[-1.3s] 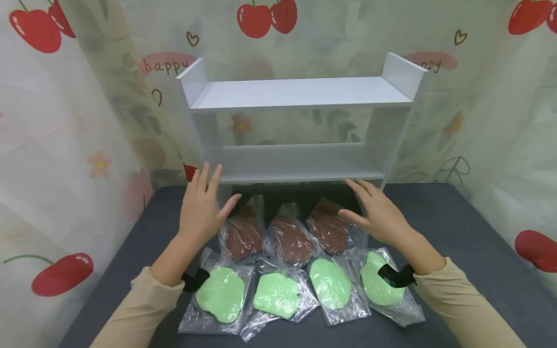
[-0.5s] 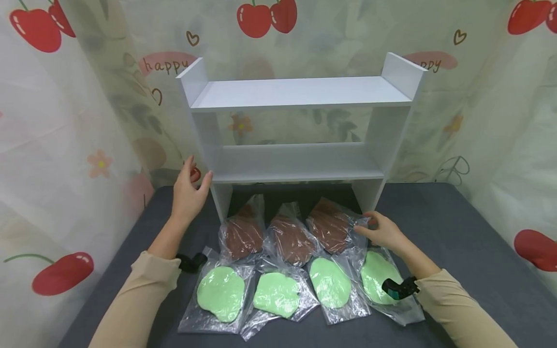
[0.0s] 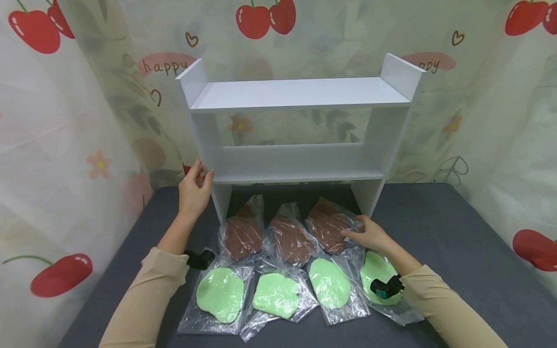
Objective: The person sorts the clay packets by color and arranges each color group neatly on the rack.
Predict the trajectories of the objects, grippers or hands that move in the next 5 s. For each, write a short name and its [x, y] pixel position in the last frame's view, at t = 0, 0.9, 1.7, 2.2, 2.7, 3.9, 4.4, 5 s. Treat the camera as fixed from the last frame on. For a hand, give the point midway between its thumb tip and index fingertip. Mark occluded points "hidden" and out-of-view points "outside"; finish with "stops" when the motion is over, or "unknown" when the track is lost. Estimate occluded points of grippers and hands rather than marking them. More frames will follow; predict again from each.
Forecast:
brown clay in clear bag: [330, 226] [328, 226] [331, 225] [329, 219] [315, 223] [297, 211] [290, 194] [276, 160]
right hand: [346, 222] [337, 226] [345, 222] [347, 217] [334, 220] [322, 208] [321, 191] [310, 163]

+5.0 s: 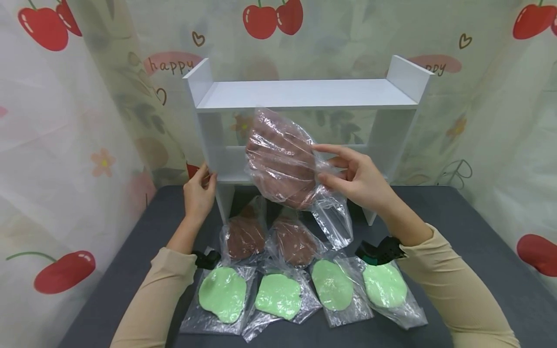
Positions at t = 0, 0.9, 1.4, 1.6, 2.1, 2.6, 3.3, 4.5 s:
brown clay in clear bag: [282, 160] [265, 104] [247, 91] [241, 94] [233, 96] [227, 95] stops
right hand: [315, 164] [295, 111] [276, 95] [267, 92] [260, 94] [253, 94] [267, 95] [303, 184]

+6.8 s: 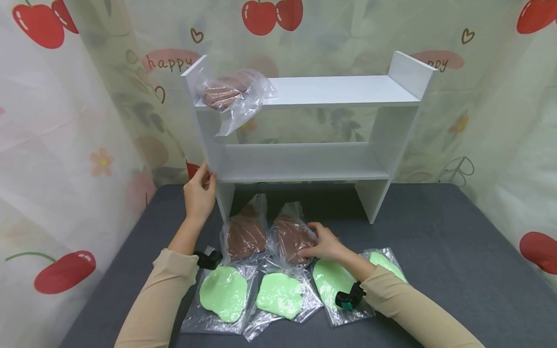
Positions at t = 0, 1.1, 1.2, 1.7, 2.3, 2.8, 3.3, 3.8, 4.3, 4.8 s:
brown clay in clear bag: [294, 240] [294, 239] [294, 239] [299, 239] [298, 237] [297, 238] [294, 244] [294, 240] [305, 216] [310, 199]
right hand: [303, 235] [301, 227] [302, 226] [306, 228] [309, 228] [309, 232] [309, 237] [311, 235] [322, 215] [332, 199]

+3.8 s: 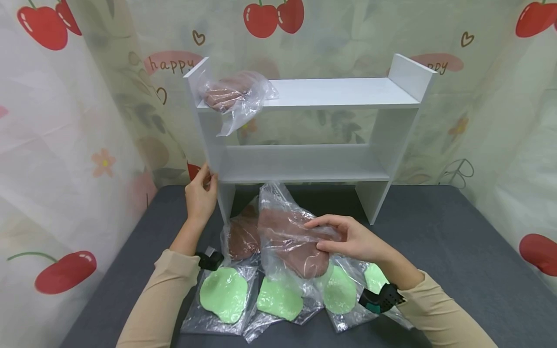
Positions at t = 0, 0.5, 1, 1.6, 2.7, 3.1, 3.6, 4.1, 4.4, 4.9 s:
brown clay in clear bag: [294, 241] [306, 217] [311, 199] [319, 171] [319, 109] [322, 95] [317, 83] [311, 88] [305, 90] [304, 90]
right hand: [311, 235] [323, 216] [333, 200] [341, 171] [342, 113] [337, 92] [328, 77] [319, 82] stops

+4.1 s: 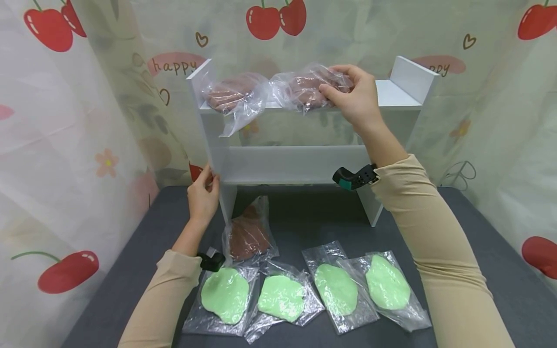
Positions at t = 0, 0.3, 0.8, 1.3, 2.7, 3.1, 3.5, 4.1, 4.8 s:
right hand: [321, 84] [319, 87] [324, 87] [337, 93] [315, 187] [303, 205] [291, 218] [279, 230] [271, 233]

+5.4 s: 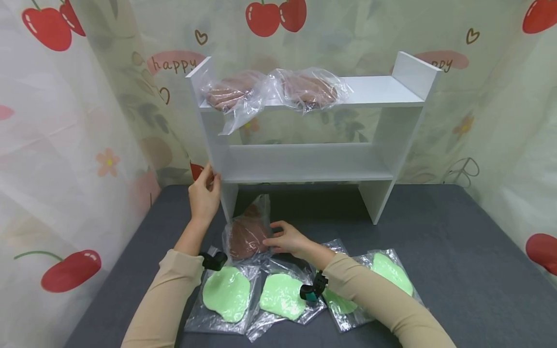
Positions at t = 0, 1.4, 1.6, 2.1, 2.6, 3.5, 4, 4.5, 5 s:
brown clay in clear bag: [248, 234] [249, 234] [252, 232] [259, 227] [266, 228] [271, 236] [275, 237] [291, 218] [312, 201]
right hand: [267, 231] [266, 229] [270, 226] [279, 220] [286, 219] [294, 228] [300, 229] [319, 216] [344, 204]

